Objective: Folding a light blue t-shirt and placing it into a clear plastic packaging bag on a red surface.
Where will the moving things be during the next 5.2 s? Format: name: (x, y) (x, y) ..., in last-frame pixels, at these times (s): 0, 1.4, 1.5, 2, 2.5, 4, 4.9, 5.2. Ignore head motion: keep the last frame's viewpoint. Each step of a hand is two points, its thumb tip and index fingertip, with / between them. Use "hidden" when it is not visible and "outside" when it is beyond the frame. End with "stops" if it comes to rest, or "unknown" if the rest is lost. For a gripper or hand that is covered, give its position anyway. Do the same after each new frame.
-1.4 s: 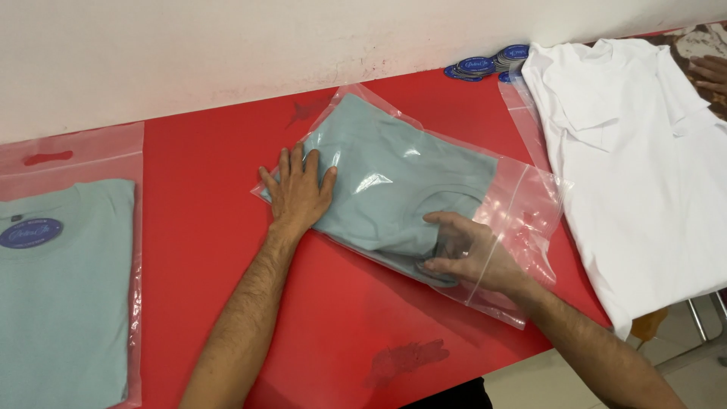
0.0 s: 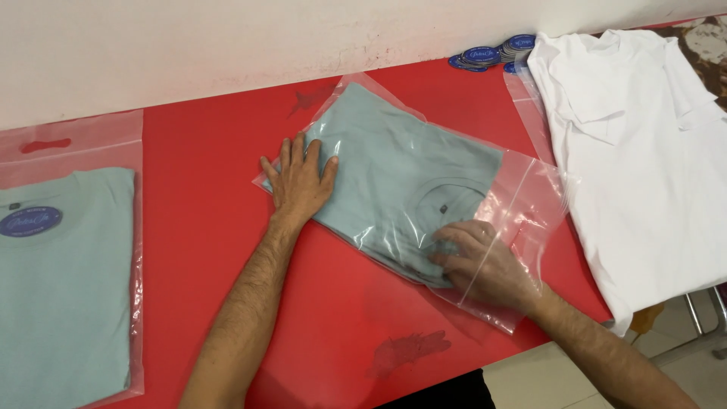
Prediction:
folded light blue t-shirt: (389, 180) (383, 182) (383, 177) (381, 174) (381, 174) (370, 185) (359, 180) (323, 180)
clear plastic zip bag: (420, 197) (414, 200) (414, 195) (411, 192) (409, 194) (400, 201) (393, 200) (357, 193)
left hand: (335, 158)/(318, 144) (306, 150)/(298, 140) (305, 155)/(294, 142) (319, 165)/(297, 147) (319, 165)/(298, 146) (376, 125)/(362, 106) (390, 155)/(379, 135) (353, 156)/(337, 137)
right hand: (443, 265)/(436, 263) (378, 221)/(371, 177) (375, 217)/(370, 172) (407, 227)/(399, 181) (385, 251)/(361, 225) (432, 201)/(445, 155) (423, 199)/(433, 167) (447, 193)/(443, 185)

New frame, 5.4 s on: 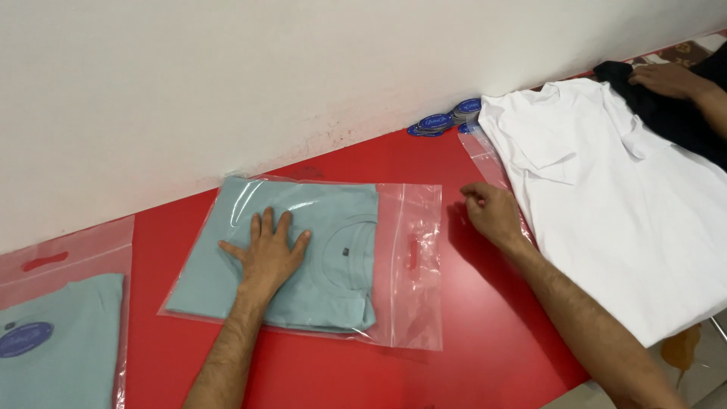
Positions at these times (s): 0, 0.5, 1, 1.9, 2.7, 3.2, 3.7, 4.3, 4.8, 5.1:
folded light blue t-shirt: (282, 256) (281, 266) (277, 267) (277, 267) (277, 267) (277, 267) (277, 267) (273, 272) (268, 275) (265, 278)
clear plastic zip bag: (315, 260) (313, 270) (310, 270) (310, 270) (310, 270) (310, 270) (310, 270) (306, 268) (303, 273) (307, 278)
blue oval brand tag: hidden hidden hidden (448, 119) (446, 128) (441, 177) (439, 187) (421, 220) (383, 248) (350, 250)
left hand: (306, 232)/(288, 216) (342, 231)/(326, 210) (341, 231)/(324, 208) (340, 231)/(324, 210) (338, 229)/(323, 210) (330, 250)/(316, 230) (418, 279)/(394, 250) (386, 268)/(389, 262) (409, 276)/(413, 268) (409, 291)/(416, 287)
right hand: (467, 197)/(459, 187) (429, 121)/(448, 129) (428, 121)/(452, 115) (440, 121)/(456, 110) (445, 129)/(461, 113) (451, 205)/(450, 175) (454, 199)/(452, 187) (427, 230)/(431, 215) (392, 270)/(390, 265) (368, 264)/(334, 257)

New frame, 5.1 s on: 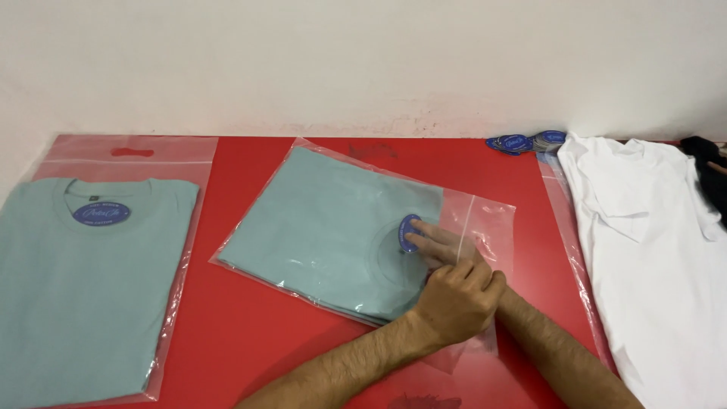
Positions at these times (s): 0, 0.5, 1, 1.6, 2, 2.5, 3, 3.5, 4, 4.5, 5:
clear plastic zip bag: (373, 244) (370, 243) (370, 247) (372, 244) (365, 253) (361, 254) (359, 252) (356, 249) (362, 247) (363, 243) (362, 240)
blue oval brand tag: (410, 233) (394, 249) (391, 252) (391, 256) (398, 247) stops
left hand: (484, 282)/(491, 281) (484, 288)/(485, 281) (484, 290)/(488, 281) (490, 286)/(482, 285) (419, 233)/(408, 208) (456, 259)/(457, 228) (461, 257)/(466, 233) (462, 257)/(468, 229) (456, 291)/(463, 254) (452, 270)/(459, 247) (457, 303)/(452, 269)
right hand: (434, 249)/(406, 232) (393, 279)/(389, 265) (395, 278)/(389, 264) (395, 273)/(391, 264) (506, 254)/(493, 243) (480, 213)/(480, 205) (469, 208)/(473, 206) (469, 220)/(474, 209) (464, 227)/(471, 208) (462, 228)/(465, 209) (462, 219)/(462, 208)

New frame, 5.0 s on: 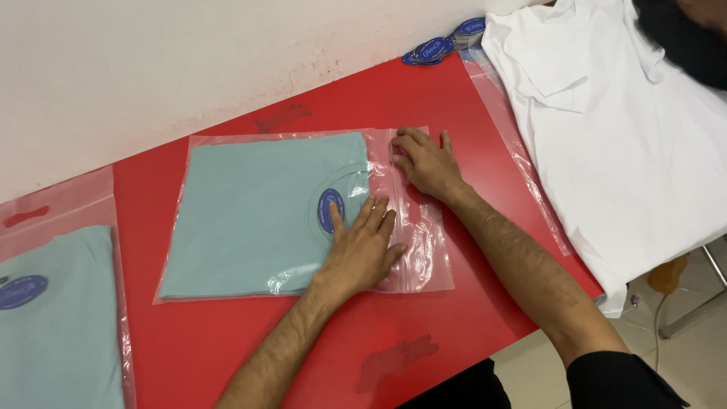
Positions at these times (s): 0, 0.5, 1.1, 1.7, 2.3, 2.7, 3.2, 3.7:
left hand: (404, 247)/(392, 214) (411, 277)/(395, 226) (413, 277)/(395, 223) (416, 276)/(389, 219) (417, 276)/(390, 219) (416, 277)/(390, 221) (416, 274)/(391, 220) (417, 252)/(392, 209)
right hand: (395, 156)/(393, 144) (394, 154)/(392, 142) (402, 207)/(400, 148) (396, 252)/(395, 180) (391, 204)/(395, 143) (390, 177)/(395, 118) (382, 145)/(397, 93) (375, 115)/(391, 94)

